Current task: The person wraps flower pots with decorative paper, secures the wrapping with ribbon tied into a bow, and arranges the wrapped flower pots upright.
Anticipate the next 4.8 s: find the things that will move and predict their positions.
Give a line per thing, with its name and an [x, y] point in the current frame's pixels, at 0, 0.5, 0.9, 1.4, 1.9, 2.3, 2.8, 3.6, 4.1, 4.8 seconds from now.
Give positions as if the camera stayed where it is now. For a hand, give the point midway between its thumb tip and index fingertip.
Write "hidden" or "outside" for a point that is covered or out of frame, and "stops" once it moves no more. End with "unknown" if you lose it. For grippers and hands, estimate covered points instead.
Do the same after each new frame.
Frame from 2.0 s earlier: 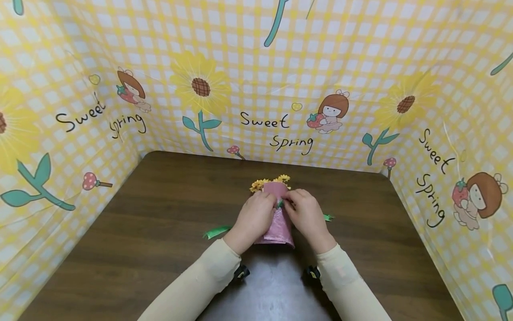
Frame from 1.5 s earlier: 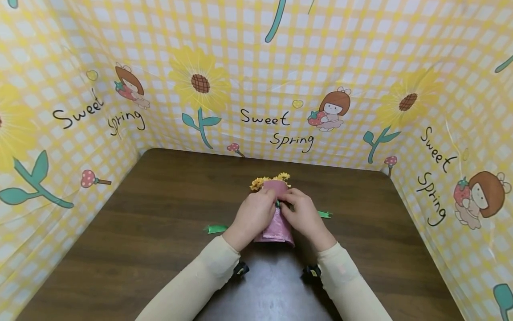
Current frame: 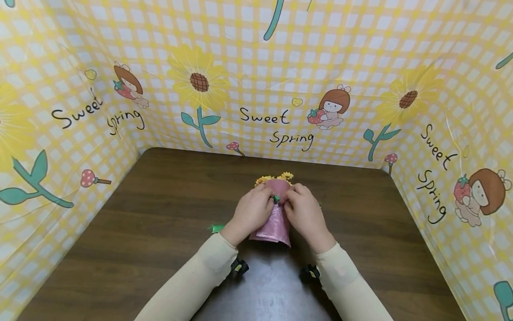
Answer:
right hand: [275, 201] [267, 203] [272, 202] [280, 200] [280, 192] [274, 210] [282, 197] [299, 201] [305, 205] [307, 212]

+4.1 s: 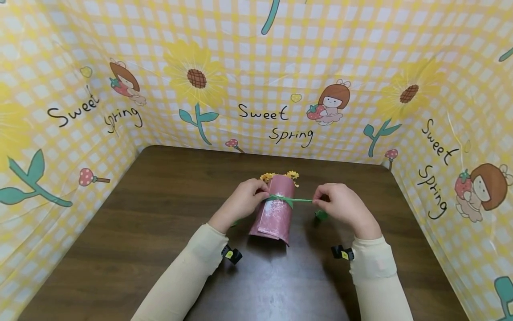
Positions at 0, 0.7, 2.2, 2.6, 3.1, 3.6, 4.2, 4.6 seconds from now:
green ribbon: [280, 199] [277, 199] [272, 203] stops
left hand: [260, 194] [254, 196] [245, 210] [241, 207] [239, 200] [254, 197] stops
right hand: [305, 202] [307, 209] [278, 212] [282, 212] [286, 207] [282, 203] [284, 203] [287, 205]

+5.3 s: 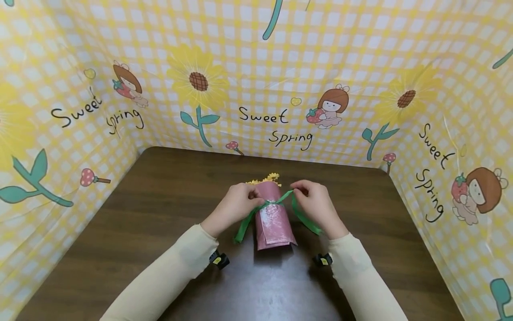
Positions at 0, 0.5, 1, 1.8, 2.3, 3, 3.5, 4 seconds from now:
left hand: [254, 201] [254, 202] [256, 202] [257, 193] [253, 185] [250, 186] [251, 196] [258, 210]
right hand: [282, 189] [277, 170] [262, 166] [260, 194] [259, 197] [262, 192] [265, 186] [265, 187]

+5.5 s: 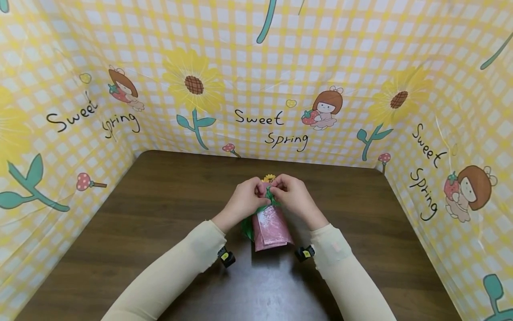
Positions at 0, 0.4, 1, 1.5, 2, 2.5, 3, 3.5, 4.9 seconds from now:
left hand: [258, 197] [263, 192] [266, 193] [266, 195] [257, 198] [259, 200] [255, 196] [254, 194] [246, 191]

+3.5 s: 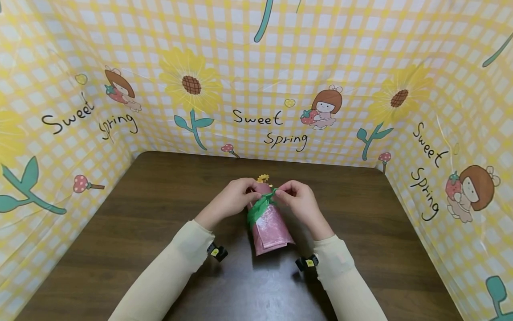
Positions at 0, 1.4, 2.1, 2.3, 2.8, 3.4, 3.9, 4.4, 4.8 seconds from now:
left hand: [253, 195] [245, 192] [243, 193] [242, 193] [240, 194] [238, 195] [236, 196] [234, 198] [233, 199]
right hand: [268, 192] [267, 194] [269, 194] [269, 195] [271, 195] [274, 196] stops

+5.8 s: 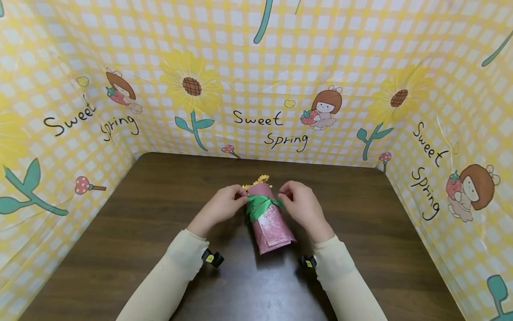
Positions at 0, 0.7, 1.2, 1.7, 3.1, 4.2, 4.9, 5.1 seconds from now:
yellow flower pot wrapped in pink paper: [268, 215] [267, 214] [267, 214] [267, 214] [268, 194] [267, 193] [265, 201] [265, 203]
green ribbon: [262, 202] [263, 203] [265, 204] [266, 204] [270, 195] [265, 206] [264, 214] [262, 218]
left hand: [240, 198] [242, 200] [236, 207] [245, 218] [250, 196] [248, 199] [246, 206] [246, 208]
right hand: [270, 195] [267, 207] [281, 201] [270, 210] [271, 193] [268, 198] [265, 204] [264, 206]

